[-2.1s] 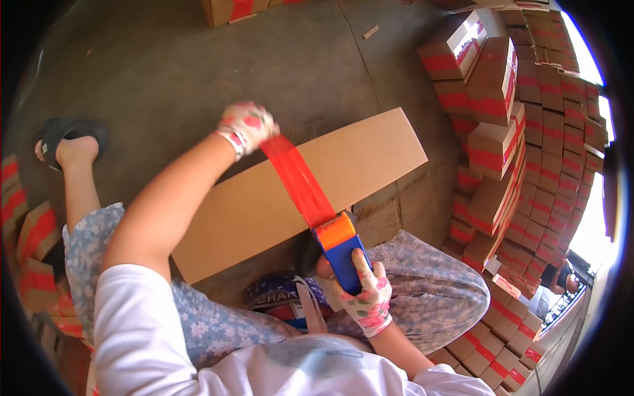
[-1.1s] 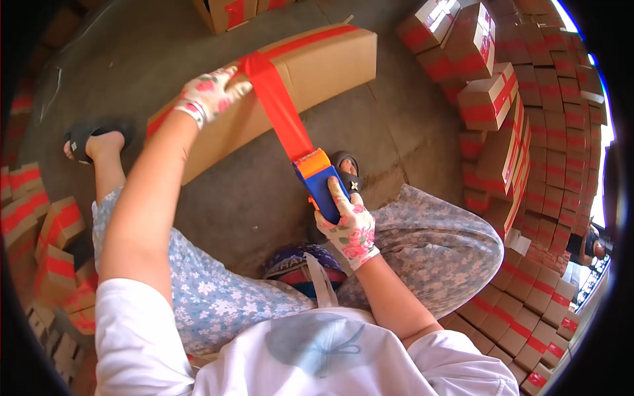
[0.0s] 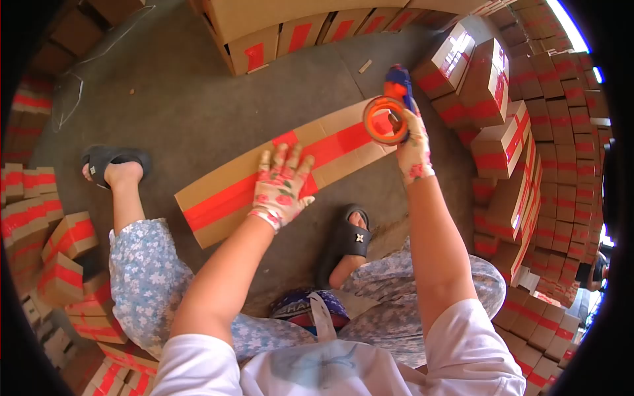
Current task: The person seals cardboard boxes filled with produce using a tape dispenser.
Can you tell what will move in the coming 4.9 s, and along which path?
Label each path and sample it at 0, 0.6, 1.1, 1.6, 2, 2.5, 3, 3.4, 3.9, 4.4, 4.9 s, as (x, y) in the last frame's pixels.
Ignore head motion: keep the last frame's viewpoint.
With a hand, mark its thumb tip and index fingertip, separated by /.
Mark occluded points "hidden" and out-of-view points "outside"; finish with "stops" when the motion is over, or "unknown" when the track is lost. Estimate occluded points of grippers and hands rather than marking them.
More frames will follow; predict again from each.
blue and orange tape dispenser: (392, 105) (392, 110) (404, 124) (321, 70) (58, 286) (110, 338) (78, 358) (102, 372) outside (506, 71) (517, 68)
long cardboard box with red tape: (292, 170) (291, 168) (295, 171) (95, 212) (98, 357) (121, 365) (76, 333) (73, 322) (73, 322) hidden hidden
left hand: (313, 199)/(307, 155) (239, 191)/(217, 172) (199, 188)/(214, 187) (58, 313)/(49, 270) outside/(129, 395) outside/(131, 391) (115, 317)/(98, 317) (86, 322)/(72, 322) (95, 321)/(39, 216) (326, 170)/(325, 142) (505, 247)/(458, 157)
right hand: (407, 110)/(405, 97) (411, 111)/(399, 108) (425, 123)/(412, 119) (359, 61)/(335, 57) (53, 268)/(62, 260) (117, 329)/(116, 308) (80, 349)/(79, 337) (124, 379)/(100, 264) (407, 383)/(401, 376) (504, 90)/(514, 75) (562, 172)/(558, 159)

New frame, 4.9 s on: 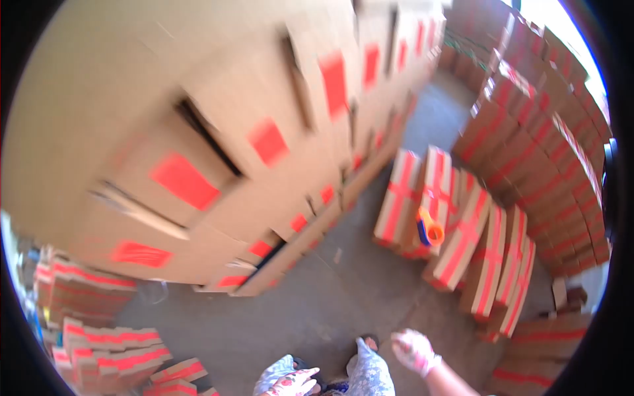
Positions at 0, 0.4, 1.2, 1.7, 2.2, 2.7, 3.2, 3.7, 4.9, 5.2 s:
long cardboard produce box: (139, 69) (139, 69) (139, 69) (143, 75) (122, 126) (103, 349) hidden outside (293, 378) (295, 377)
long cardboard produce box: hidden (91, 17) (91, 17) (107, 29) (63, 89) hidden hidden hidden (255, 378) (256, 375)
long cardboard produce box: hidden (107, 15) (107, 15) (122, 50) (93, 61) (18, 166) hidden outside (226, 365) (227, 365)
long cardboard produce box: hidden (111, 17) (111, 17) (104, 31) (76, 42) hidden hidden hidden (198, 364) (203, 362)
green gourd in blue foam net: hidden hidden (111, 47) (130, 52) (103, 84) hidden hidden outside (287, 378) (284, 376)
left hand: (311, 385)/(311, 368) (97, 340)/(93, 327) (57, 80)/(64, 63) (78, 54)/(78, 70) (56, 74)/(55, 84) unknown
right hand: (396, 347)/(392, 343) (464, 313)/(459, 298) outside (139, 25)/(139, 22) (117, 29)/(126, 17) unknown

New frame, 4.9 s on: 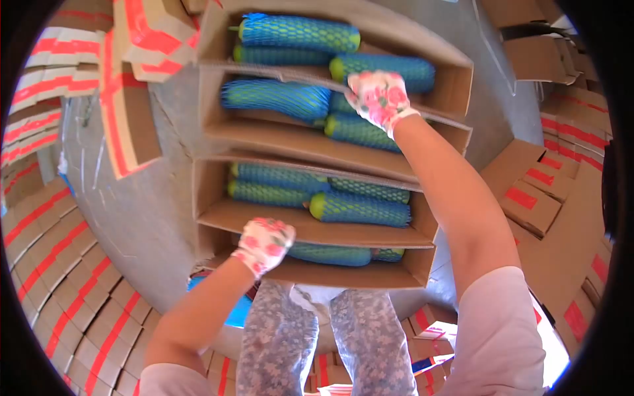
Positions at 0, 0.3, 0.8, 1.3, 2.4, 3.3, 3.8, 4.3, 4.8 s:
long cardboard produce box: (317, 255) (319, 257) (318, 229) stops
long cardboard produce box: (327, 117) (330, 121) (259, 84) stops
long cardboard produce box: (335, 54) (347, 78) hidden hidden (333, 79) stops
green gourd in blue foam net: (322, 254) (322, 245) (313, 237) stops
small stool with blue patterned cushion: (220, 300) (220, 300) (220, 300) (252, 303) (319, 344) (289, 308) (276, 317) stops
left hand: (288, 239)/(284, 238) (288, 231)/(288, 220) (221, 252)/(210, 236) (277, 261)/(275, 254) (323, 282)/(316, 262) (215, 331)/(209, 315) (217, 319)/(223, 304) (141, 300)/(137, 285) (302, 265)/(304, 259)
right hand: (350, 91)/(361, 88) (343, 80)/(354, 78) (378, 311)/(378, 303) (285, 333)/(287, 315) (330, 316)/(334, 309) (338, 285)/(336, 287) (338, 319)/(335, 318) (422, 355)/(429, 352) (429, 363)/(437, 355)

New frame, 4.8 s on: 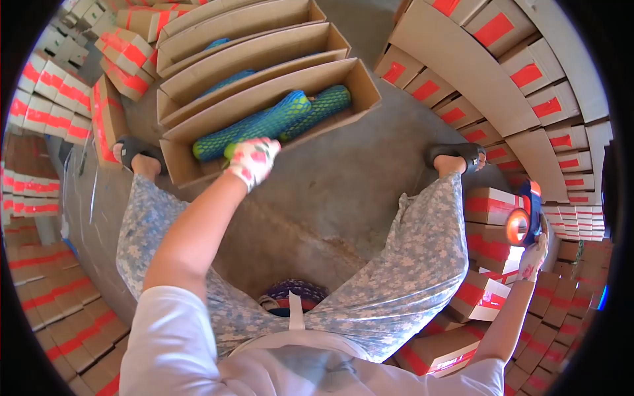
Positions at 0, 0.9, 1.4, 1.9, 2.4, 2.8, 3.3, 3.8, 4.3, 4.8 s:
blue and orange tape dispenser: (526, 215) (351, 180) (355, 193) (340, 233) (344, 228) (347, 222) (350, 227) (351, 225) (343, 211) (349, 179)
long cardboard produce box: (272, 124) (275, 194) (285, 197) (293, 191) (293, 191) (293, 191) (293, 191) (293, 191) (288, 186) (285, 192)
green gourd in blue foam net: (269, 124) (274, 196) (287, 189) (291, 194) (285, 179) (288, 180) (289, 189) (289, 187) (284, 182) (284, 182)
left hand: (267, 153)/(269, 152) (220, 241)/(217, 223) (225, 208)/(217, 210) (289, 210)/(285, 182) (285, 198)/(273, 164) (294, 194)/(281, 165) (290, 207)/(277, 172) (286, 208)/(282, 169) (200, 192)/(196, 189) (222, 223)/(214, 222)
right hand: (543, 229)/(541, 214) (352, 166)/(367, 166) (363, 167)/(367, 175) (342, 222)/(345, 219) (346, 224)/(347, 218) (348, 218)/(351, 213) (351, 219)/(352, 217) (352, 221)/(353, 217) (343, 194)/(349, 201) (354, 168)/(364, 163)

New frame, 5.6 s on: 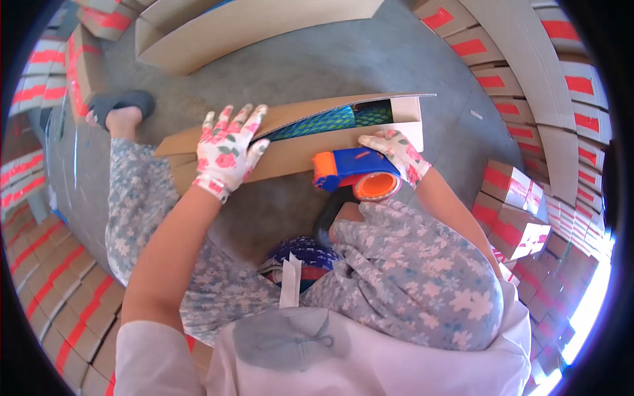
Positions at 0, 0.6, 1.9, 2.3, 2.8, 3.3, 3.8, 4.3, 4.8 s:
blue and orange tape dispenser: (355, 171) (343, 168) (318, 121) (327, 120) (313, 114) (312, 110) (305, 113) (453, 132) (449, 137)
long cardboard produce box: (297, 139) (292, 133) (366, 117) (366, 117) (366, 117) (366, 117) (366, 117) (341, 125) (347, 137)
left hand: (252, 141)/(261, 107) (258, 150)/(255, 113) (260, 113)/(259, 105) (271, 107)/(297, 105) (207, 107)/(216, 117) (258, 113)/(253, 122) (259, 83)/(234, 83) (225, 102)/(217, 90) (381, 87)/(372, 81)
right hand: (360, 138)/(363, 149) (353, 133)/(359, 135) (338, 141)/(311, 105) (344, 140)/(321, 107) (341, 128)/(303, 100) (338, 134)/(308, 99) (331, 139)/(304, 104) (468, 154)/(451, 121) (467, 158)/(450, 124)

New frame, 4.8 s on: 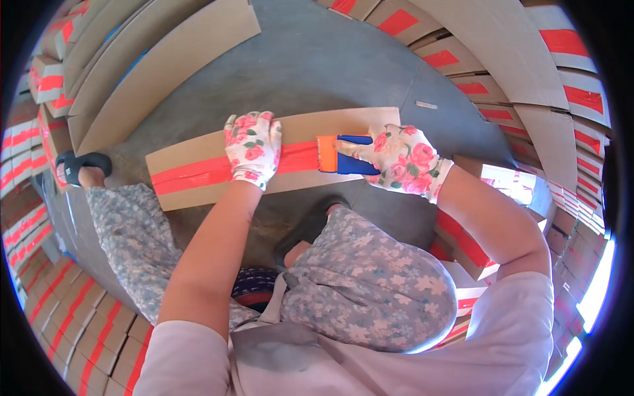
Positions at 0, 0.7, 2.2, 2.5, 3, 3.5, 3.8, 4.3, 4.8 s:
blue and orange tape dispenser: (347, 155) (409, 150) (364, 138) (451, 106) (384, 202) (380, 197) (383, 208) (344, 123) (368, 189)
long cardboard produce box: (280, 160) (287, 161) (255, 151) (326, 137) (344, 162) (359, 170) (349, 173) (332, 143) (323, 116)
left hand: (274, 121)/(269, 115) (260, 132)/(258, 125) (142, 163)/(136, 169) (231, 160)/(211, 132) (319, 209)/(336, 182) (359, 139)/(353, 142) (333, 153)/(329, 151) (329, 188)/(323, 135) (303, 101)/(289, 82)
right hand: (376, 172)/(344, 142) (425, 164)/(405, 140) (361, 143)/(378, 116) (444, 108)/(473, 90) (368, 220)/(372, 216) (371, 220)/(392, 191) (376, 229)/(392, 201) (341, 145)/(353, 112) (363, 211)/(378, 181)

